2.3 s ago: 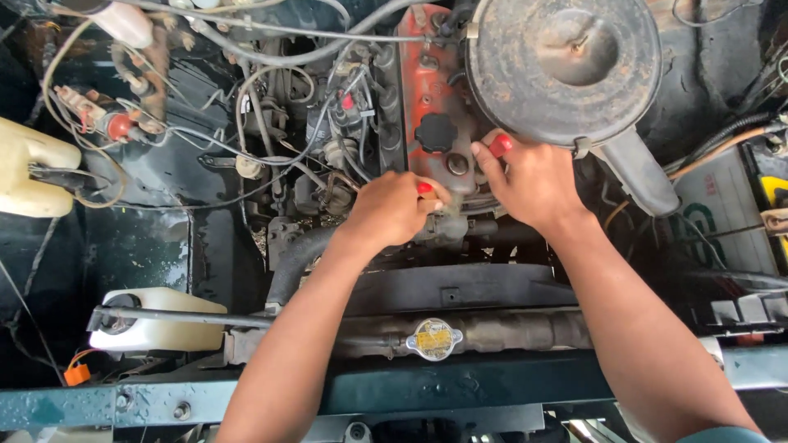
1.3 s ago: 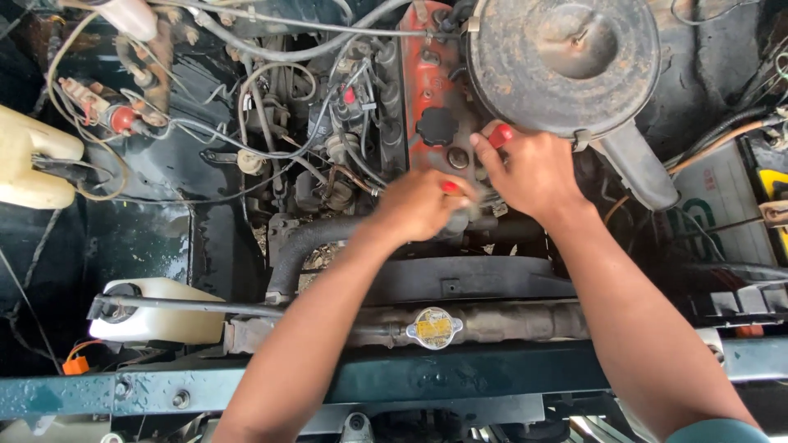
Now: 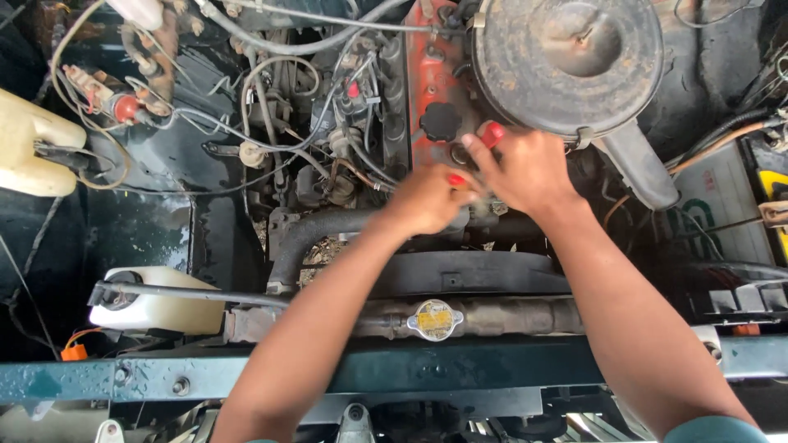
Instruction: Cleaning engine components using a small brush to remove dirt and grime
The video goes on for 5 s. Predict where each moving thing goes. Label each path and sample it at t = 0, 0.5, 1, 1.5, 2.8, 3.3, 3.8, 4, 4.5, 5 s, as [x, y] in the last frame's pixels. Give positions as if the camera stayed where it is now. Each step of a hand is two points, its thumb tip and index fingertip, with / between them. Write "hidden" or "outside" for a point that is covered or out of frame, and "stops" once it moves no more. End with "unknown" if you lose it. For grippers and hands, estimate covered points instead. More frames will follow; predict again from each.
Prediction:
round brush with pale bristles and red-tipped handle: [463, 186] [469, 200] [397, 126] [408, 134] [406, 148] [389, 127] [389, 122] [386, 113] [346, 82] [345, 77]
flat red-handled brush with dark bristles: [489, 135] [478, 142] [483, 149] [496, 143] [455, 191] [452, 179] [439, 181] [432, 188] [394, 77] [396, 95]
left hand: [478, 198]/[481, 196] [481, 209]/[485, 206] [402, 133]/[409, 127] [412, 139]/[418, 139] [410, 154]/[415, 158] [400, 135]/[393, 146] [390, 130]/[393, 130] [387, 120]/[390, 118] [352, 82]/[356, 76] [351, 76]/[355, 69]
right hand: [471, 140]/[490, 148] [463, 146]/[484, 162] [468, 149]/[460, 145] [484, 142]/[475, 143] [437, 189]/[433, 183] [448, 183]/[445, 171] [434, 189]/[425, 175] [427, 189]/[422, 183] [386, 87]/[413, 90] [387, 91]/[398, 122]

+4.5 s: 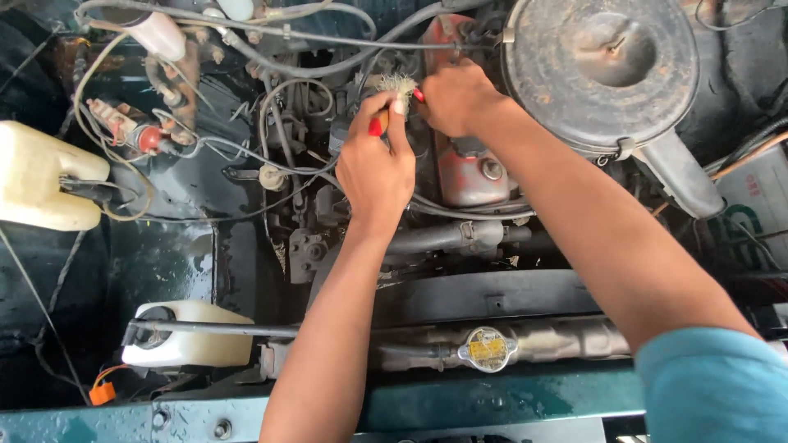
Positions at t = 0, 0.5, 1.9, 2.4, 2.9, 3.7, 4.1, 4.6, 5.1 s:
round brush with pale bristles and red-tipped handle: [388, 108] [387, 103] [407, 110] [422, 118] [448, 149] [479, 179] [455, 163] stops
flat red-handled brush with dark bristles: [422, 97] [431, 116] [442, 86] [475, 111] [528, 175] [533, 178] [502, 187] [508, 180] [512, 181]
left hand: [396, 108]/[397, 101] [394, 103]/[396, 94] [416, 113]/[411, 109] [434, 121]/[427, 118] [458, 155]/[455, 159] [476, 188]/[478, 178] [466, 164]/[456, 175] [468, 161]/[461, 165] [467, 161]/[457, 167]
right hand: [416, 107]/[442, 108] [422, 113]/[433, 143] [438, 86]/[444, 115] [459, 110]/[463, 107] [524, 180]/[512, 191] [516, 183]/[520, 192] [487, 183]/[494, 202] [498, 173]/[503, 193] [501, 186]/[499, 196]

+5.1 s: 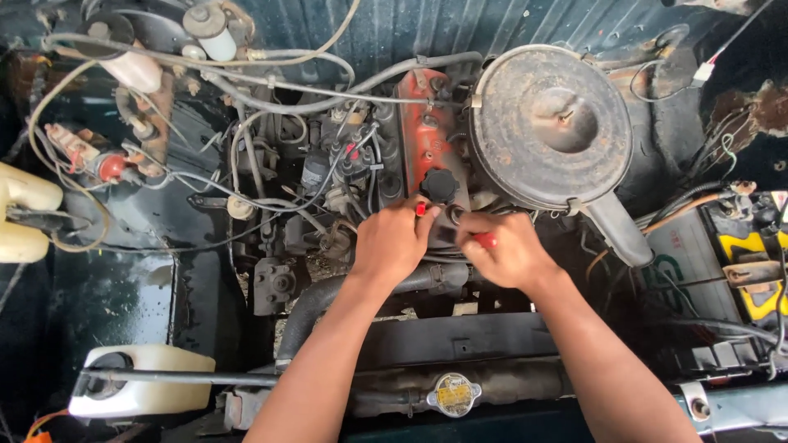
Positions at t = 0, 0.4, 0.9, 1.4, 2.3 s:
right hand: [465, 239]/[464, 247] [464, 235]/[463, 248] [460, 237]/[456, 248] [475, 226]/[483, 240] [469, 237]/[467, 245]

